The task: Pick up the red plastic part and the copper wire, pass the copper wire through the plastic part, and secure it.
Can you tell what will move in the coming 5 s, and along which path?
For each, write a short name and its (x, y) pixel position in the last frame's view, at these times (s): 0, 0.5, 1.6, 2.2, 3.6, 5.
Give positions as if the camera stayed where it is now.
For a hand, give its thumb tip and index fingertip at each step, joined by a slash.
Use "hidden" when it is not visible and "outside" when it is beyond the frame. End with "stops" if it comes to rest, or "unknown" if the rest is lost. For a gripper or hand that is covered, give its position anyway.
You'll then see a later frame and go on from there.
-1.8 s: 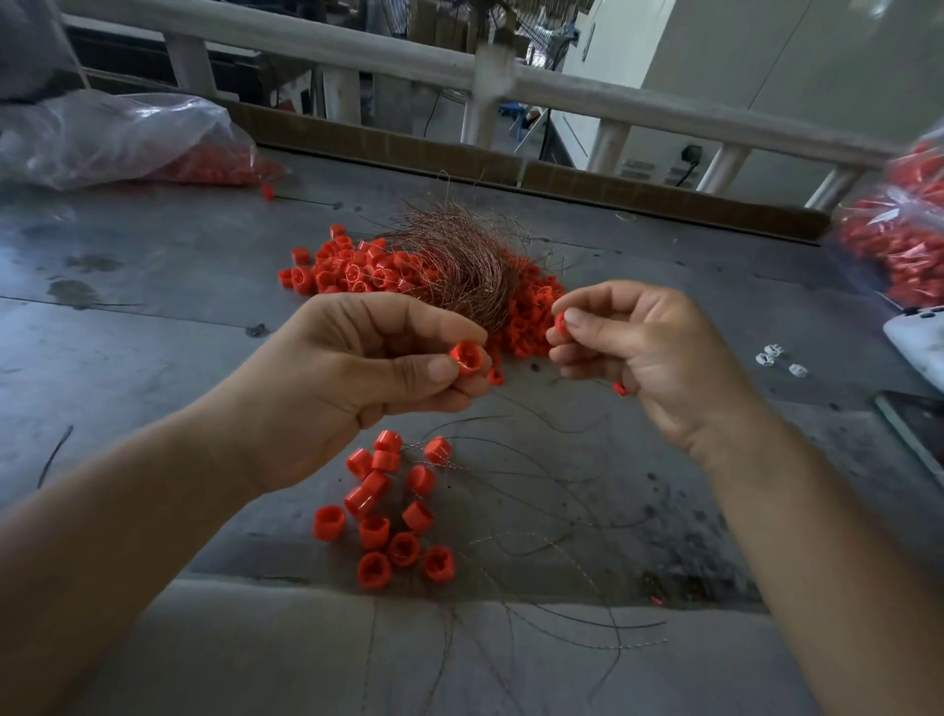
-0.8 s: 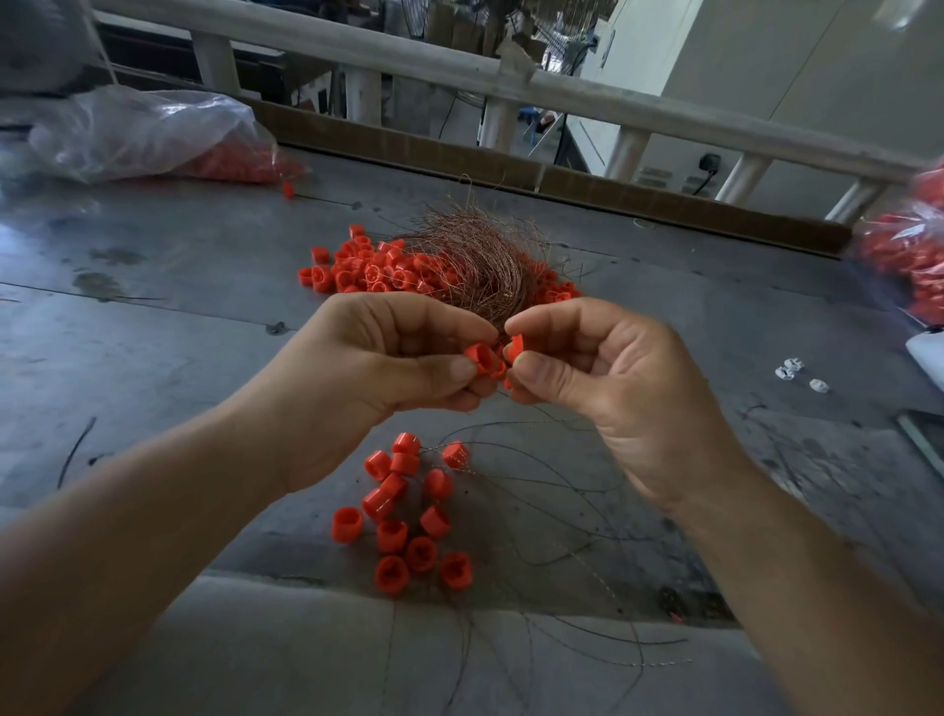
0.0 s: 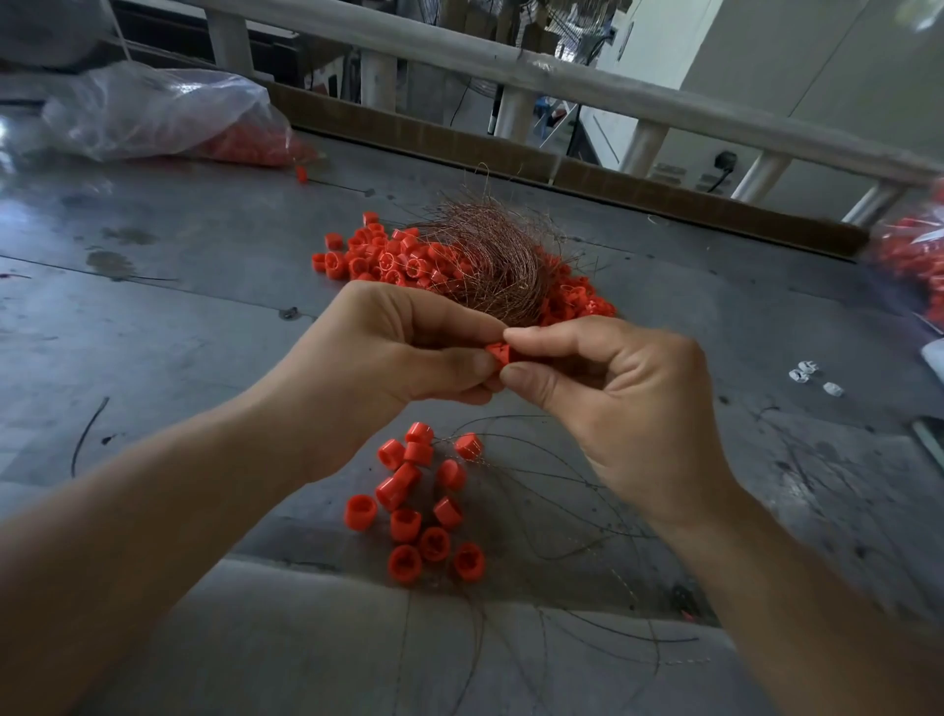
red plastic cap: (497, 353) (493, 363) (503, 373) (510, 385) (460, 353) (415, 441)
small red plastic insert: (504, 353) (500, 362) (505, 372) (508, 383) (456, 354) hidden
left hand: (494, 381)/(530, 333) (492, 389)/(528, 356) (512, 420)/(531, 348) (545, 423)/(552, 314) (469, 347)/(511, 291) (396, 327)/(407, 305)
right hand: (492, 369)/(503, 305) (487, 372)/(498, 313) (486, 388)/(495, 332) (476, 384)/(479, 386) (493, 385)/(483, 381) (493, 429)/(516, 439)

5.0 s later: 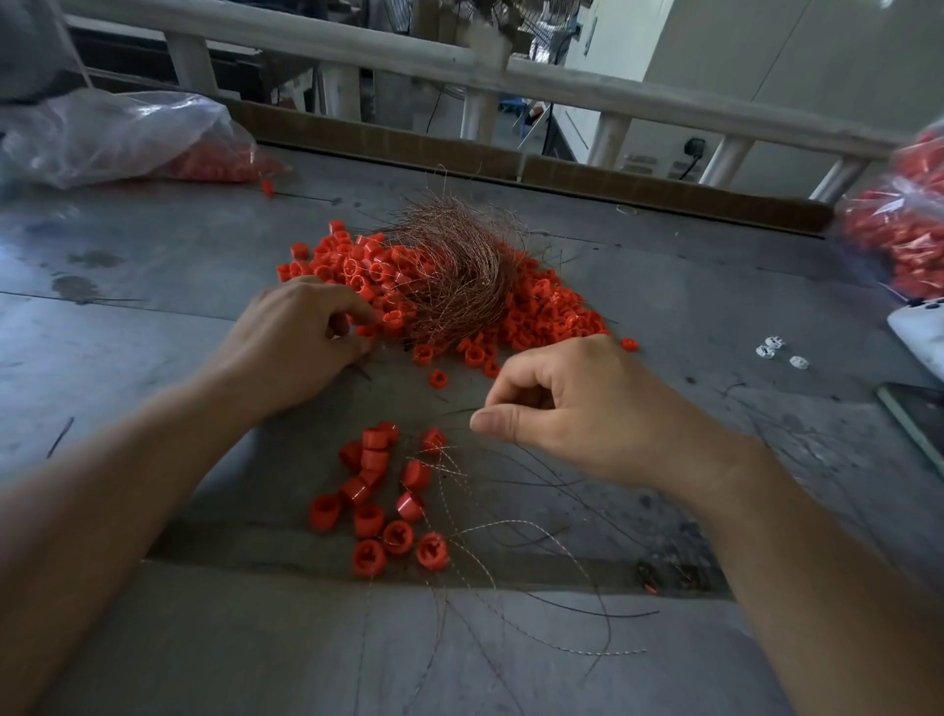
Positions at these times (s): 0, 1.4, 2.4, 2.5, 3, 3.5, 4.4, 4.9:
red plastic cap: (363, 331) (427, 342) (429, 334) (429, 336) (438, 333) (450, 328) (447, 328) (460, 343)
twisted copper wire: hidden hidden (489, 322) (478, 329) (475, 342) (488, 337) (482, 341) (495, 411)
left hand: (368, 330)/(378, 307) (446, 367)/(454, 333) (451, 373)/(469, 308) (454, 378)/(471, 311) (448, 384)/(479, 313) (437, 352)/(484, 290) (432, 357)/(476, 298) (442, 370)/(486, 337)
right hand: (457, 420)/(482, 428) (477, 352)/(479, 304) (502, 310)/(511, 318) (489, 321)/(497, 329) (476, 343)/(482, 350) (494, 335)/(497, 346) (491, 342)/(485, 349) (456, 386)/(448, 377)

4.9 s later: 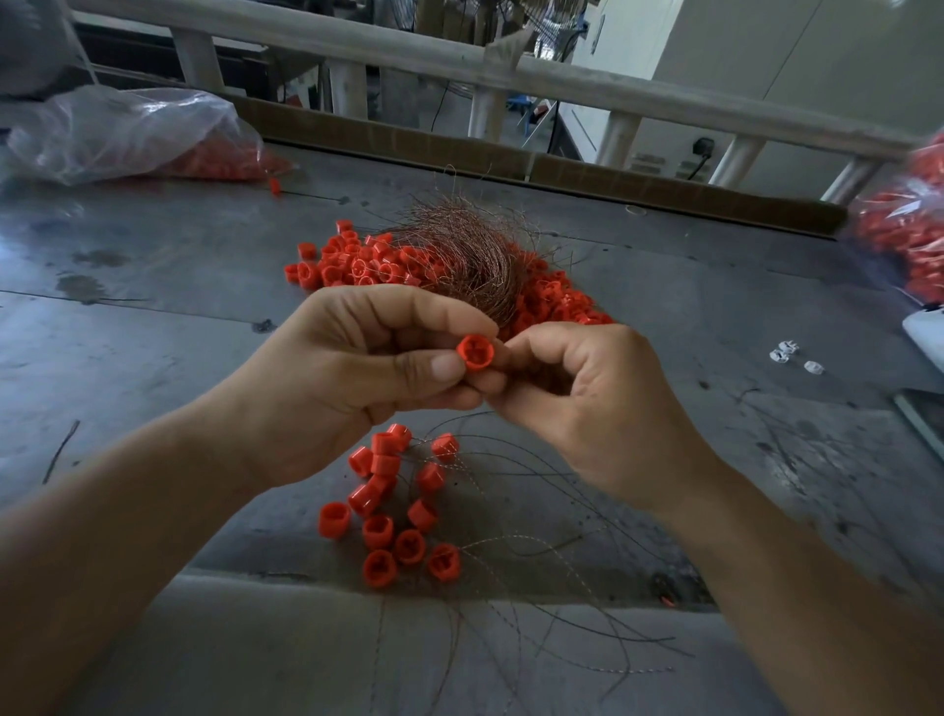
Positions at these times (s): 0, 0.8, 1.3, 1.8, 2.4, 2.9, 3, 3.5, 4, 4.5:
red plastic cap: (475, 351) (476, 348) (476, 355) (476, 362) (477, 360) (472, 356) (470, 356) (460, 355) (459, 365) (461, 364)
twisted copper wire: (509, 421) (525, 447) (523, 452) (520, 453) (528, 452) (520, 455) (518, 457) (502, 460) hidden hidden
small red plastic insert: hidden hidden hidden (579, 314) (528, 341) (504, 341) (499, 343) (472, 353) (468, 364) (465, 363)
left hand: (456, 380)/(501, 345) (453, 377)/(499, 336) (453, 386)/(500, 344) (486, 409)/(501, 350) (459, 382)/(510, 343) (458, 382)/(502, 338) (458, 381)/(495, 348) (455, 378)/(482, 343) (455, 388)/(490, 361) (452, 393)/(489, 359)
right hand: (467, 393)/(460, 385) (567, 348)/(567, 326) (565, 352)/(564, 349) (560, 335)/(577, 317) (524, 372)/(506, 325) (510, 367)/(496, 333) (502, 365)/(491, 333) (464, 365)/(461, 311) (454, 377)/(454, 331) (453, 374)/(455, 337)

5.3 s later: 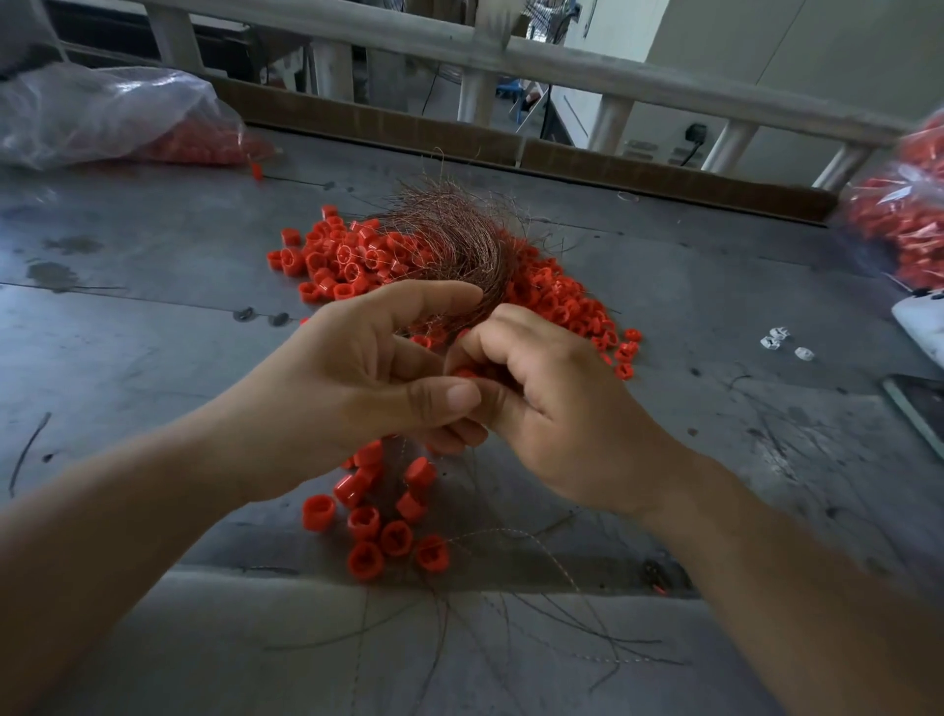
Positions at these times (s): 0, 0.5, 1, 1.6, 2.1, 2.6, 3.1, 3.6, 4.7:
red plastic cap: (465, 375) (465, 371) (415, 305) (400, 416) (390, 491) stops
twisted copper wire: hidden hidden (466, 345) (498, 591) stops
small red plastic insert: (466, 373) (466, 369) (414, 307) hidden hidden hidden hidden hidden hidden
red plastic cap: hidden hidden hidden hidden hidden (351, 305) (397, 306) (483, 421) (471, 414)
left hand: (496, 412)/(498, 293) (495, 423)/(499, 287) (394, 320)/(452, 269) (422, 436)/(443, 380) (339, 304)/(355, 284) (346, 309)/(359, 294) (399, 320)/(415, 291) (479, 432)/(522, 417) (465, 424)/(505, 404)
right hand: (436, 379)/(440, 379) (426, 386)/(436, 381) (464, 363)/(445, 353) (471, 407)/(486, 420) (451, 443)/(489, 440) (479, 379)/(508, 398) (507, 341)/(524, 358) (477, 340)/(470, 286) (476, 345)/(456, 290)

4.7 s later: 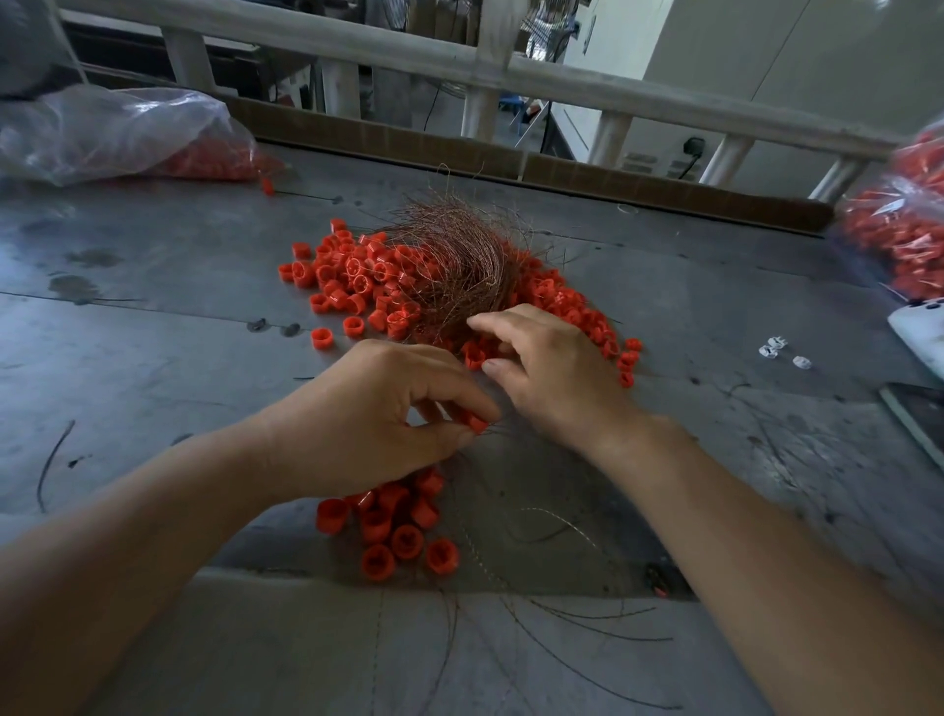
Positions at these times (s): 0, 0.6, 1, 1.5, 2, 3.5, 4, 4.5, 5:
red plastic cap: (475, 422) (449, 375) (446, 355) (457, 349) (451, 347) (465, 332) (465, 345) (458, 333) (456, 333)
twisted copper wire: hidden (529, 296) (498, 329) (501, 327) (480, 351) (498, 355) (499, 384) (571, 386) (553, 387)
left hand: (469, 432)/(508, 412) (455, 409)/(485, 374) (463, 399)/(478, 351) (460, 386)/(474, 345) (466, 393)/(471, 347) (439, 361)/(481, 316) (442, 368)/(485, 337) (437, 359)/(477, 326) (439, 358)/(479, 325)
right hand: (479, 355)/(460, 302) (537, 265)/(539, 233) (501, 325)/(503, 317) (508, 321)/(506, 318) (464, 362)/(485, 341) (492, 352)/(519, 338) (458, 388)/(505, 356) (578, 326)/(576, 331) (547, 355)/(549, 344)

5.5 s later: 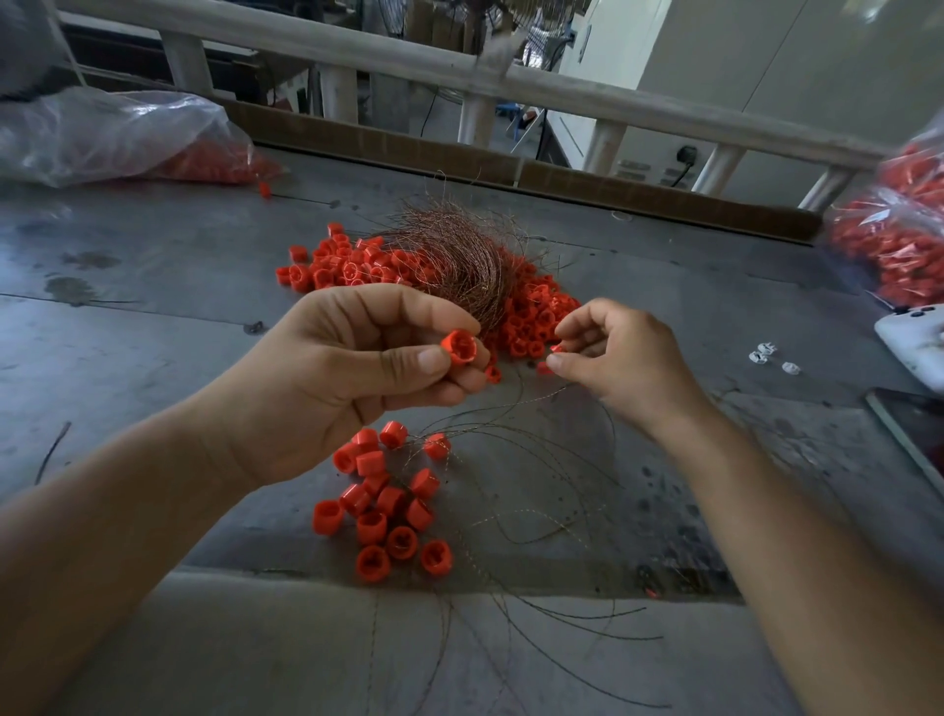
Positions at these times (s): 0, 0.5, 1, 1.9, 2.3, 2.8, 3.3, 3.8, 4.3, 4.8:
red plastic cap: (459, 347) (458, 355) (464, 359) (455, 370) (454, 368) (457, 375) (459, 375) (459, 421) (461, 401) (464, 400)
small red plastic insert: (558, 350) (568, 306) (519, 330) (467, 368) (464, 366) (465, 374) (463, 375) (461, 420) (463, 400) (465, 399)
left hand: (438, 374)/(480, 340) (452, 380)/(485, 350) (448, 383)/(493, 348) (453, 392)/(482, 369) (445, 387)/(470, 373) (456, 397)/(477, 374) (456, 404)/(483, 382) (462, 442)/(486, 380) (457, 420)/(489, 363) (472, 438)/(495, 289)
right hand: (541, 355)/(554, 338) (562, 302)/(550, 288) (520, 344)/(499, 321) (451, 389)/(450, 356) (449, 380)/(446, 347) (449, 393)/(451, 361) (441, 393)/(456, 357) (437, 448)/(420, 407) (429, 405)/(432, 390) (454, 402)/(446, 397)

